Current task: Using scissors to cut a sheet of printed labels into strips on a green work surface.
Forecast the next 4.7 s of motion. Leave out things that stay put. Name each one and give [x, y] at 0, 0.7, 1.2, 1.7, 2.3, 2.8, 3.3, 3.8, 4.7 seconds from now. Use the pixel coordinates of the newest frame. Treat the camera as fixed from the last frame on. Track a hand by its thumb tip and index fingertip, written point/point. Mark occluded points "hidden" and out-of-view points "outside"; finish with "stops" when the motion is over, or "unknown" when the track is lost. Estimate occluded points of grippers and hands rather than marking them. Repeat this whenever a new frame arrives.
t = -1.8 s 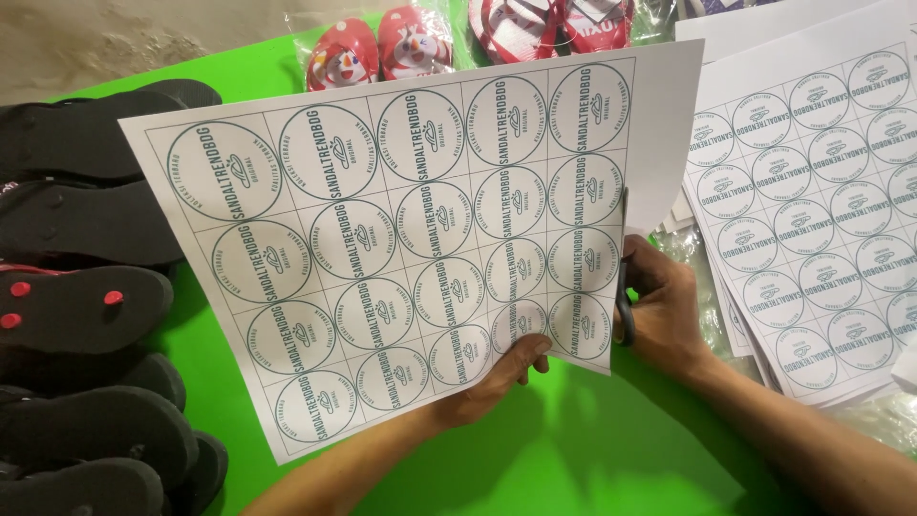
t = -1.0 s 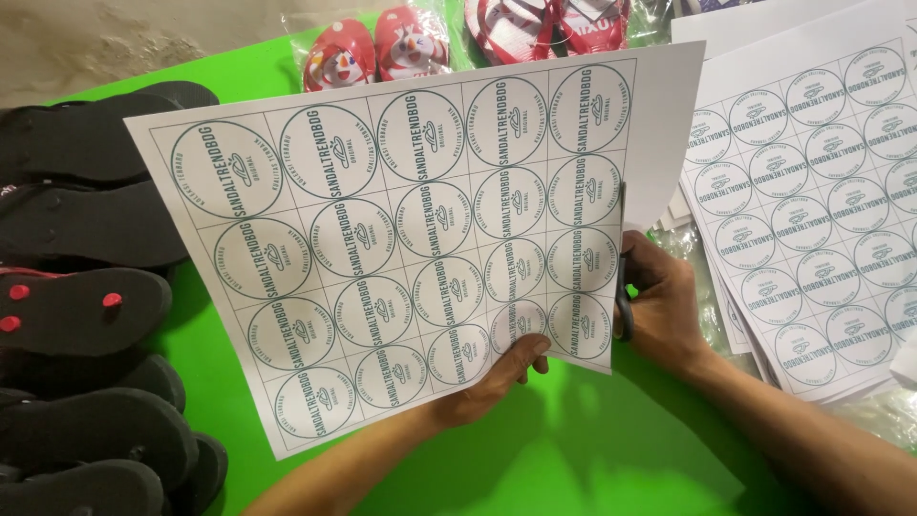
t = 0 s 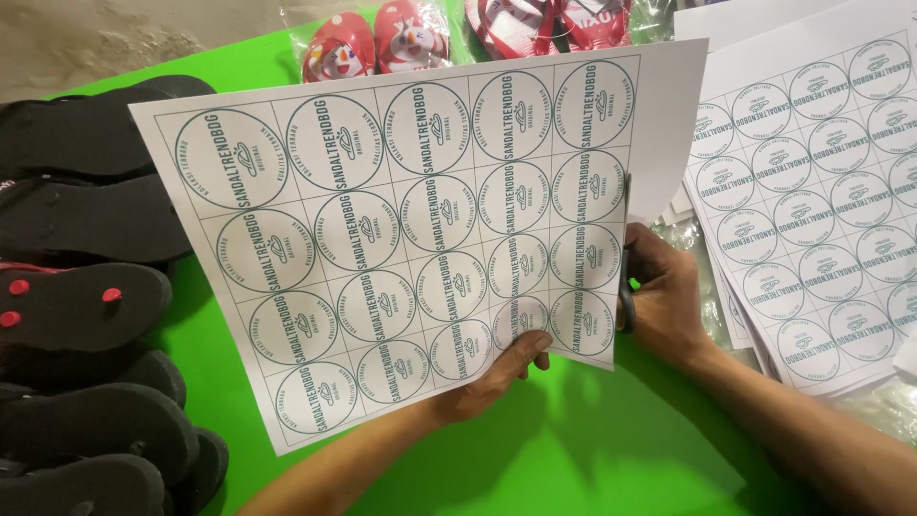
dark-handled scissors: [626, 261] [628, 259] [628, 257] [629, 255] [630, 250] [630, 250] [633, 246] [632, 245] [638, 241]
right hand: [576, 284]/[591, 254] [580, 281]/[592, 248] [579, 275]/[593, 248] [578, 277]/[591, 245] [580, 273]/[593, 237] [582, 272]/[597, 244] [579, 272]/[596, 233] [579, 271]/[596, 234] [585, 268]/[604, 236]

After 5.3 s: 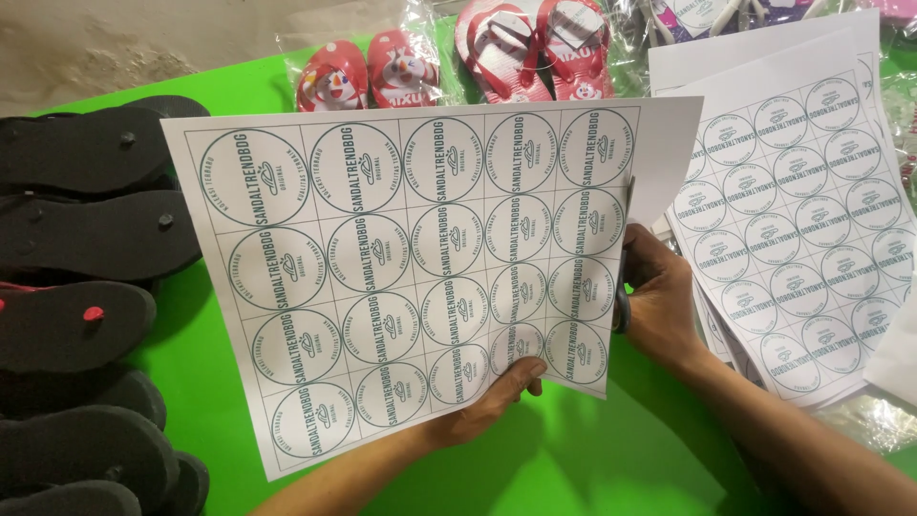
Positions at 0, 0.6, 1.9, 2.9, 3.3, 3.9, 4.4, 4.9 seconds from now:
dark-handled scissors: [623, 261] [624, 259] [628, 257] [634, 251] [635, 252] [639, 249] stops
left hand: [538, 363]/[528, 397] [538, 363]/[528, 396] [541, 368]/[549, 322] [533, 373]/[545, 358] [537, 374]/[550, 352] [531, 378]/[543, 365] stops
right hand: [572, 290]/[589, 253] [570, 292]/[592, 256] [576, 282]/[598, 256] [582, 272]/[604, 254] [583, 276]/[604, 254] [593, 273]/[606, 242] [586, 267]/[606, 244] [591, 264]/[611, 245]

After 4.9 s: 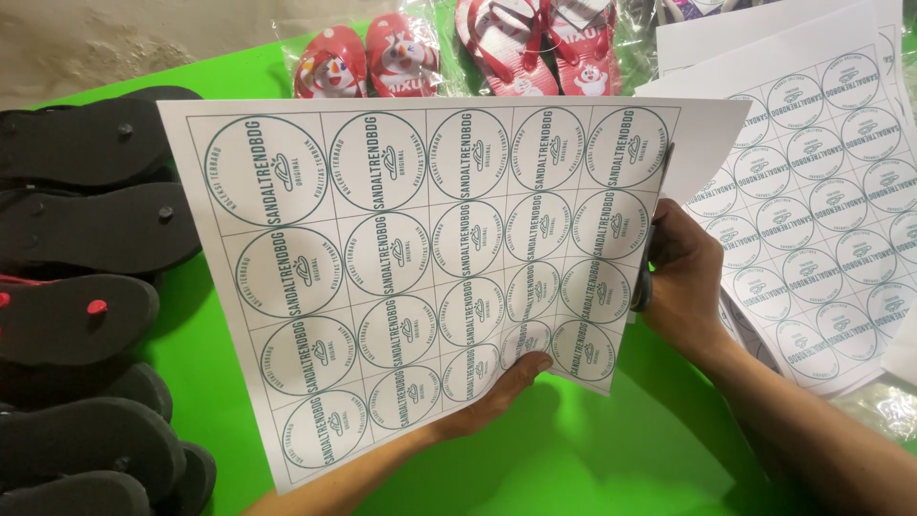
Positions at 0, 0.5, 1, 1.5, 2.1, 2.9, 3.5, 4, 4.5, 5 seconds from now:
dark-handled scissors: [652, 232] [654, 231] [657, 230] [660, 228] [663, 226] [670, 225] [672, 221] [676, 220] [680, 219] [685, 219]
left hand: [541, 364]/[550, 358] [541, 367]/[551, 361] [528, 371]/[552, 361] [528, 370]/[554, 362] [538, 367]/[553, 354] [550, 375]/[564, 340] [543, 382]/[553, 351] [535, 371]/[553, 363] [539, 370]/[558, 360] [534, 375]/[554, 369]
right hand: [597, 251]/[617, 231] [600, 250]/[626, 236] [600, 251]/[624, 237] [600, 248]/[625, 228] [611, 240]/[626, 219] [617, 241]/[635, 221] [614, 242]/[635, 214] [620, 238]/[640, 221] [621, 237]/[647, 221] [624, 237]/[643, 212]

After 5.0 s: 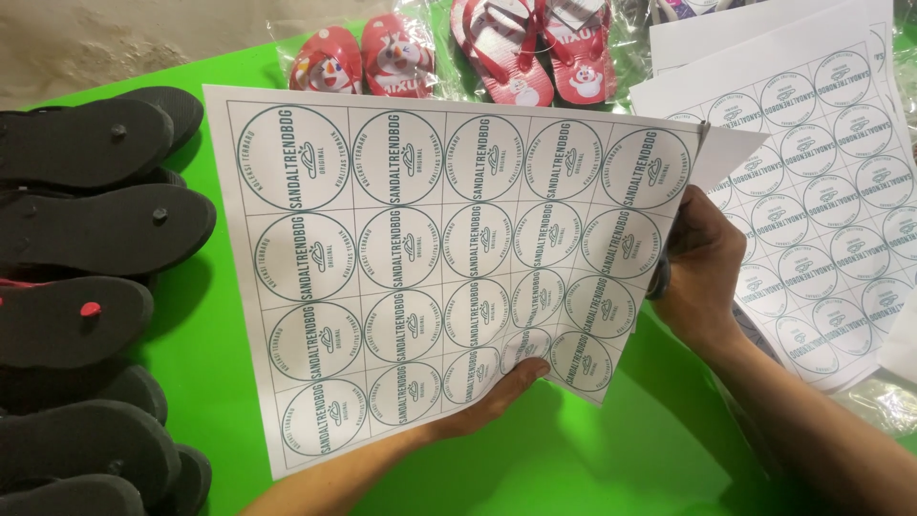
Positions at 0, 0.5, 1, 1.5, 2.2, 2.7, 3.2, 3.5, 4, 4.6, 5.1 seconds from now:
printed label sheet: [449, 265] [451, 264] [432, 231] [441, 174] [481, 129] [416, 162] [322, 164] [343, 163] stops
dark-handled scissors: [676, 214] [684, 211] [709, 189] [658, 219] [653, 220] [603, 261] [561, 297] stops
blank white paper strip: [722, 158] [726, 163] [567, 263] stops
left hand: [530, 373]/[550, 367] [535, 378]/[545, 361] [517, 348]/[511, 280] [400, 264]/[375, 318] [422, 341]/[462, 323] [439, 292]/[483, 299] [387, 274]/[421, 269] [396, 276]/[433, 276] stops
right hand: [617, 233]/[635, 207] [623, 230]/[644, 211] [665, 197]/[677, 200] [597, 244]/[618, 223] [602, 234]/[631, 220] [548, 291]/[569, 241] [526, 334]/[530, 286] [523, 336]/[525, 290] [527, 334]/[529, 288] stops

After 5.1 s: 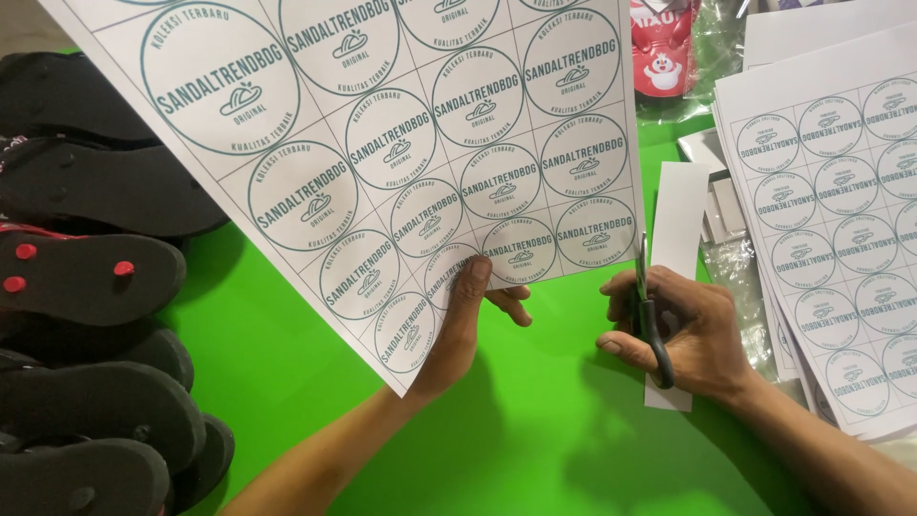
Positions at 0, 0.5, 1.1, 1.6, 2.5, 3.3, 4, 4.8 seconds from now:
printed label sheet: [427, 126] [430, 122] [442, 127] [438, 130] [449, 133] [461, 136] stops
dark-handled scissors: [645, 302] [644, 298] [648, 297] [649, 296] [651, 294] [654, 293] [654, 289] [653, 284]
left hand: [473, 258]/[508, 265] [471, 260]/[505, 265] [483, 264]/[512, 273] [478, 261]/[511, 275] [488, 270]/[516, 277] [492, 275]/[521, 290] stops
right hand: [601, 338]/[608, 291] [601, 330]/[607, 290] [599, 334]/[605, 284] [604, 329]/[608, 284] [604, 327]/[609, 281] [606, 330]/[615, 297] [610, 321]/[617, 289] [606, 317]/[617, 272]

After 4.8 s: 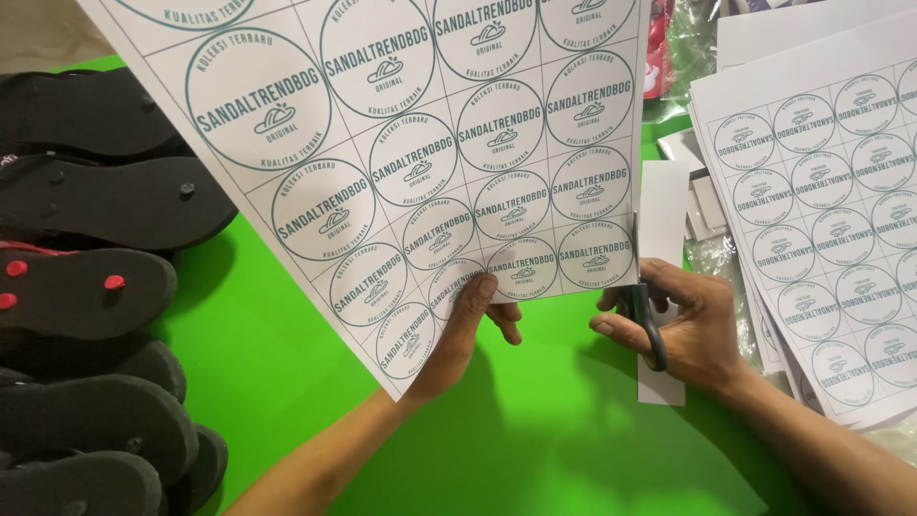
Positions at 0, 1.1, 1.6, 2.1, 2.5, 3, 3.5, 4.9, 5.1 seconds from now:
printed label sheet: [453, 142] [457, 146] [473, 147] [473, 138] [476, 151] [467, 154] [486, 152] [492, 148] [503, 150]
dark-handled scissors: [640, 288] [646, 292] [651, 292] [652, 291] [652, 292] [652, 287] stops
left hand: [482, 277]/[511, 292] [488, 280]/[514, 295] [496, 284]/[521, 303] [490, 289]/[517, 329] [495, 285]/[518, 311] [487, 283]/[516, 309] [495, 288]/[516, 312] [501, 282]/[527, 320] [501, 285]/[526, 321]
right hand: [595, 321]/[605, 277] [602, 327]/[609, 288] [604, 326]/[613, 285] [606, 327]/[613, 285] [604, 323]/[611, 281] [615, 318]/[620, 286] stops

